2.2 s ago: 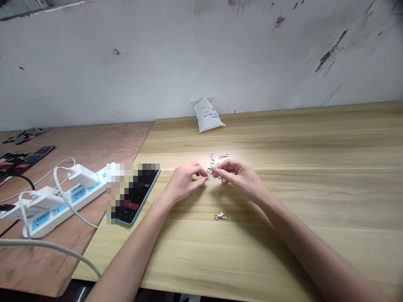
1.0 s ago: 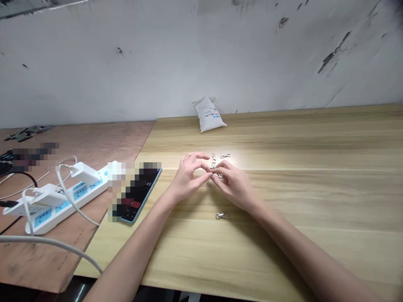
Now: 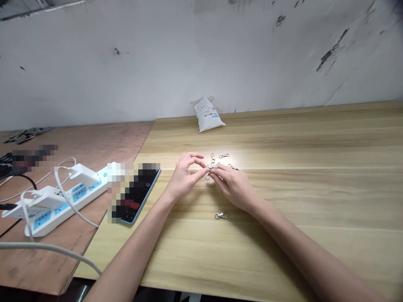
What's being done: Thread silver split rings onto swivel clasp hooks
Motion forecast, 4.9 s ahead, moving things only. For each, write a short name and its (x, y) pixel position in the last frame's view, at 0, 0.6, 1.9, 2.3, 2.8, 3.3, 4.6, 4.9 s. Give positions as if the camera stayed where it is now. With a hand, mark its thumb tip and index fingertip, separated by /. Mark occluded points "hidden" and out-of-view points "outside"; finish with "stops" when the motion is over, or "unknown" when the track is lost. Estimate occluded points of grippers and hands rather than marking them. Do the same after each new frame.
silver swivel clasp hook: (221, 216) (221, 216) (221, 216) (221, 216) (217, 207) (213, 198) (211, 193) (218, 196)
left hand: (209, 169)/(207, 169) (211, 175)/(214, 171) (209, 166)/(208, 173) (208, 168)/(207, 170) (209, 178)/(210, 175) (208, 177)/(208, 180) (205, 171)/(208, 172) (206, 173)/(208, 174)
right hand: (212, 174)/(212, 182) (214, 177)/(210, 181) (214, 177)/(215, 189) (221, 175)/(228, 183) (222, 208)/(224, 211) (218, 196)/(222, 199) (214, 190)/(218, 196) (219, 192)/(219, 196)

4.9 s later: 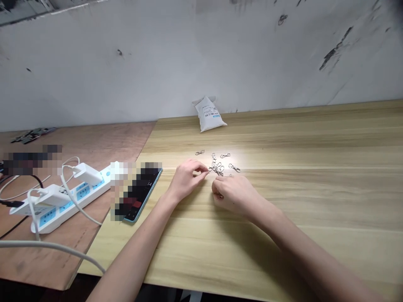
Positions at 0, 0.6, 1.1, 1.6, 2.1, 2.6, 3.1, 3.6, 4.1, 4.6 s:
silver swivel clasp hook: (219, 195) (217, 190) (221, 184) (215, 170) (216, 169) (213, 171) (212, 169) (213, 171) (209, 175) (213, 170)
right hand: (219, 191)/(219, 195) (228, 191)/(217, 189) (226, 186)/(219, 189) (217, 169)/(217, 170) (218, 168)/(219, 172) (214, 176)/(210, 172) (212, 175)/(207, 177) (216, 169)/(215, 179) (211, 177)/(214, 188) (215, 171)/(221, 183)

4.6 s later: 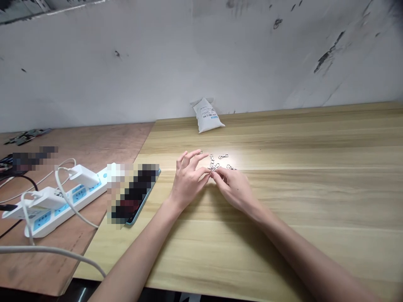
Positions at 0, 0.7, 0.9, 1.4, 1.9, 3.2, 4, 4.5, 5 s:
silver swivel clasp hook: (212, 171) (210, 172) (209, 172) (206, 170) (210, 169) (205, 189) stops
left hand: (210, 172)/(211, 174) (207, 173)/(210, 174) (205, 171)/(207, 172) (202, 168)/(205, 169) (203, 172)/(207, 174) (197, 154)/(199, 156) (210, 170)/(212, 170) (211, 168)/(212, 172) (208, 171)/(210, 173)
right hand: (214, 172)/(220, 184) (212, 173)/(215, 182) (212, 174)/(213, 180) (209, 176)/(206, 171) (214, 172)/(213, 175) (209, 182)/(208, 187) (213, 170)/(207, 182) (212, 169)/(213, 177) (212, 170)/(210, 171)

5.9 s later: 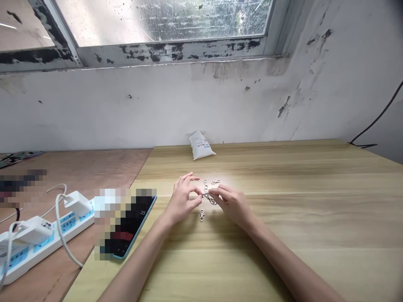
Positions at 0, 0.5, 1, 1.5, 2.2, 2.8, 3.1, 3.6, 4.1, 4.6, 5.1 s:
silver swivel clasp hook: (207, 195) (209, 210) (211, 221) stops
small silver split ring: (197, 204) (197, 204) (193, 203) (203, 199) hidden hidden (206, 200) (206, 199) (206, 199) (207, 198) hidden
left hand: (200, 196)/(201, 199) (188, 198)/(189, 202) (193, 201)/(193, 202) (201, 202)/(204, 198) (206, 201)/(207, 202) (206, 204)/(202, 207) (204, 200)/(206, 200) (206, 195)/(209, 195) (209, 197)/(212, 201) (206, 194)/(208, 196) (203, 196)/(206, 198)
right hand: (211, 194)/(207, 195) (205, 211)/(204, 214) (206, 199)/(202, 197) (204, 201)/(204, 199) (212, 200)/(206, 198) (209, 201)/(208, 202) (210, 199)/(208, 200) (210, 193)/(204, 193) (210, 192)/(207, 191) (209, 200)/(207, 207) (210, 196)/(206, 199)

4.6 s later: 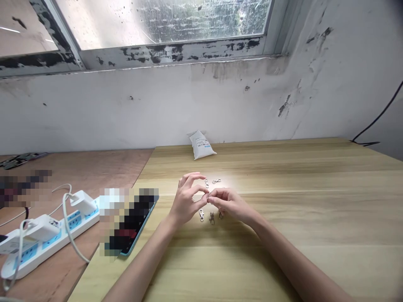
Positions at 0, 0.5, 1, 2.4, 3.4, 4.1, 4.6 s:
silver swivel clasp hook: (208, 197) (207, 195) (207, 198) (206, 213) stops
silver swivel clasp hook: (207, 184) (207, 184) (207, 184) (207, 184) (204, 191) (205, 194) (209, 191)
left hand: (207, 193)/(208, 195) (204, 195)/(207, 197) (205, 195)/(206, 196) (194, 201)/(194, 201) (200, 196)/(202, 192) (203, 197)/(203, 199) (206, 192)/(208, 192)
right hand: (209, 198)/(208, 205) (210, 195)/(207, 197) (209, 198)/(210, 202) (215, 193)/(214, 197) (209, 193)/(206, 193) (206, 196)/(205, 199) (209, 191)/(208, 197)

